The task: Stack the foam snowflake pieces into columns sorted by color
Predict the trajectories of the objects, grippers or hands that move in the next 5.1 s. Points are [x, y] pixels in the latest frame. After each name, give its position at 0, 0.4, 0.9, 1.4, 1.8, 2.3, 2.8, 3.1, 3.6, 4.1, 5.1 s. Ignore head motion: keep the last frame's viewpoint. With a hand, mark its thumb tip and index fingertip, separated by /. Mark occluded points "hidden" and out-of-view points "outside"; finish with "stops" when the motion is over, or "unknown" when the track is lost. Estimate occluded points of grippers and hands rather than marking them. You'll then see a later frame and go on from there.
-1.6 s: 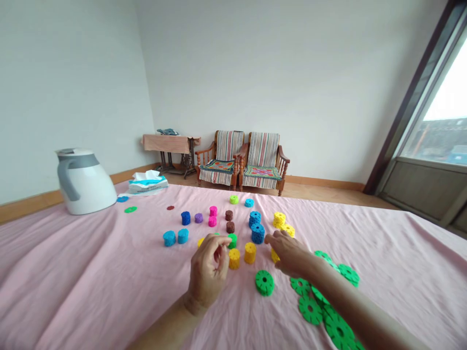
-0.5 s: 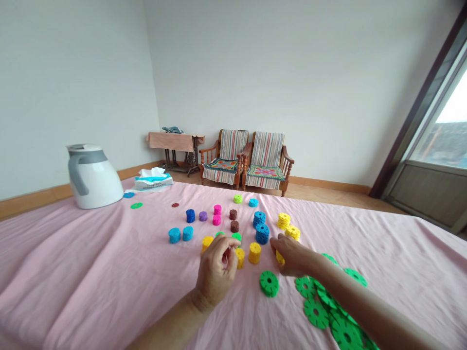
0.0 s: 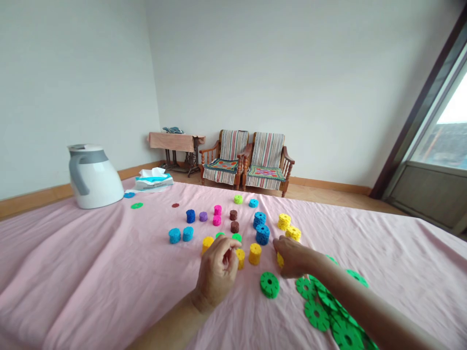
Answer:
stack of large yellow snowflake pieces: [281, 259] [281, 261] [282, 264] [303, 258] [302, 225] [295, 226] [297, 227] [296, 226] [300, 225] hidden hidden

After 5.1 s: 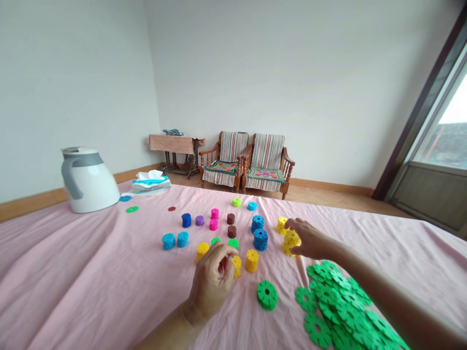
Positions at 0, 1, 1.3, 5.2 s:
stack of large yellow snowflake pieces: [291, 243] [281, 240] [278, 238] [277, 234]
left hand: [227, 257]/[237, 258] [247, 288]/[258, 293] [300, 337]/[297, 341] unknown
right hand: [295, 251]/[285, 232] [284, 250]/[278, 238] [280, 248]/[275, 235] [296, 223]/[287, 217]

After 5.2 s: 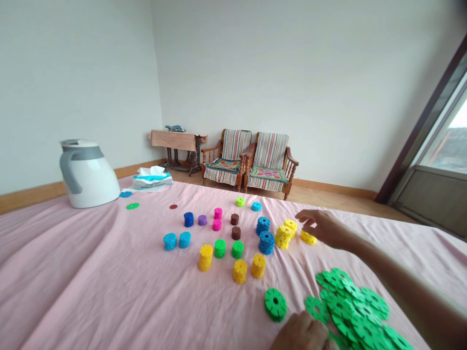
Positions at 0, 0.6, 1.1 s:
right hand: [305, 227]/[295, 220] [305, 234]/[305, 223] [306, 238]/[306, 228]

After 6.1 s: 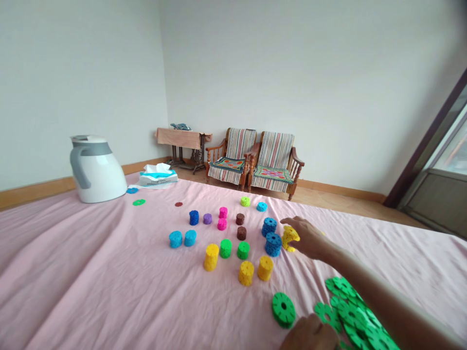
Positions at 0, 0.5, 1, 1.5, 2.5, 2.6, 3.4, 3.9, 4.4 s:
stack of large green snowflake pieces: [283, 309] [283, 309] [283, 309] [283, 309] [283, 309] [283, 309] [283, 309] [283, 309] [292, 315]
right hand: [293, 241]/[281, 223] [294, 241]/[283, 228] [322, 237]/[317, 228] [343, 258]/[339, 254] [319, 246]/[307, 235] [319, 246]/[308, 236] [326, 241]/[322, 239] [336, 259]/[332, 262] [330, 283]/[322, 282]

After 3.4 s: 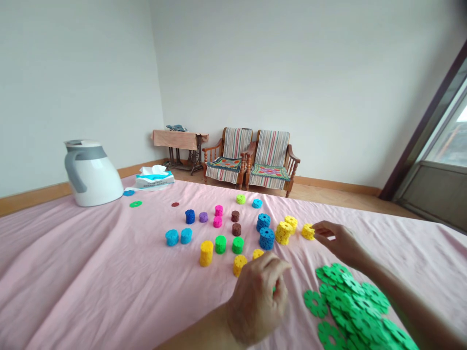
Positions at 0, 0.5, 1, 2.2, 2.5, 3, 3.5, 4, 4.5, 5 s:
stack of large green snowflake pieces: [273, 293] [273, 293] [281, 302] [303, 268] [301, 264] stops
large green snowflake piece: [315, 303] [315, 303] [315, 303] [332, 303] [332, 306] [314, 250] [299, 259] [299, 259] [298, 258] hidden
large green snowflake piece: hidden hidden hidden hidden hidden hidden hidden [336, 275] [330, 258] [299, 258]
left hand: [278, 284]/[295, 275] [280, 328]/[278, 294] [278, 315]/[280, 303] [308, 282]/[300, 262] [307, 277]/[301, 262] [304, 276]/[302, 255] [301, 274]/[297, 247] [306, 273]/[296, 236] [305, 272]/[293, 234] [304, 271]/[293, 232]
right hand: [316, 233]/[312, 231] [325, 249]/[321, 253] [318, 272]/[311, 271] [334, 306]/[325, 297] [335, 306]/[328, 300] [317, 246]/[321, 251] [307, 254]/[308, 258] [338, 285]/[326, 268] [326, 258]/[326, 265] [304, 253]/[307, 256]

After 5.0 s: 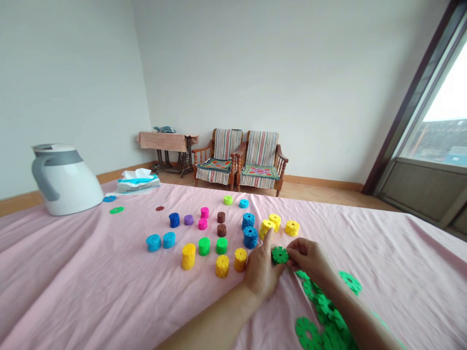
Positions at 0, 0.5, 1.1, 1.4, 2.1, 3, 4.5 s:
large green snowflake piece: [302, 274] hidden hidden hidden [302, 270] [284, 252] [281, 255]
left hand: [284, 267]/[275, 230] [283, 267]/[275, 230] [282, 268]/[277, 232] [284, 268]/[281, 244] [286, 269]/[286, 255] [286, 268]/[276, 231] [288, 271]/[278, 235]
right hand: [284, 250]/[288, 253] [284, 251]/[284, 244] [284, 257]/[283, 255] [285, 257]/[283, 256] [311, 280]/[303, 268] [289, 257]/[288, 248] [314, 265]/[310, 260]

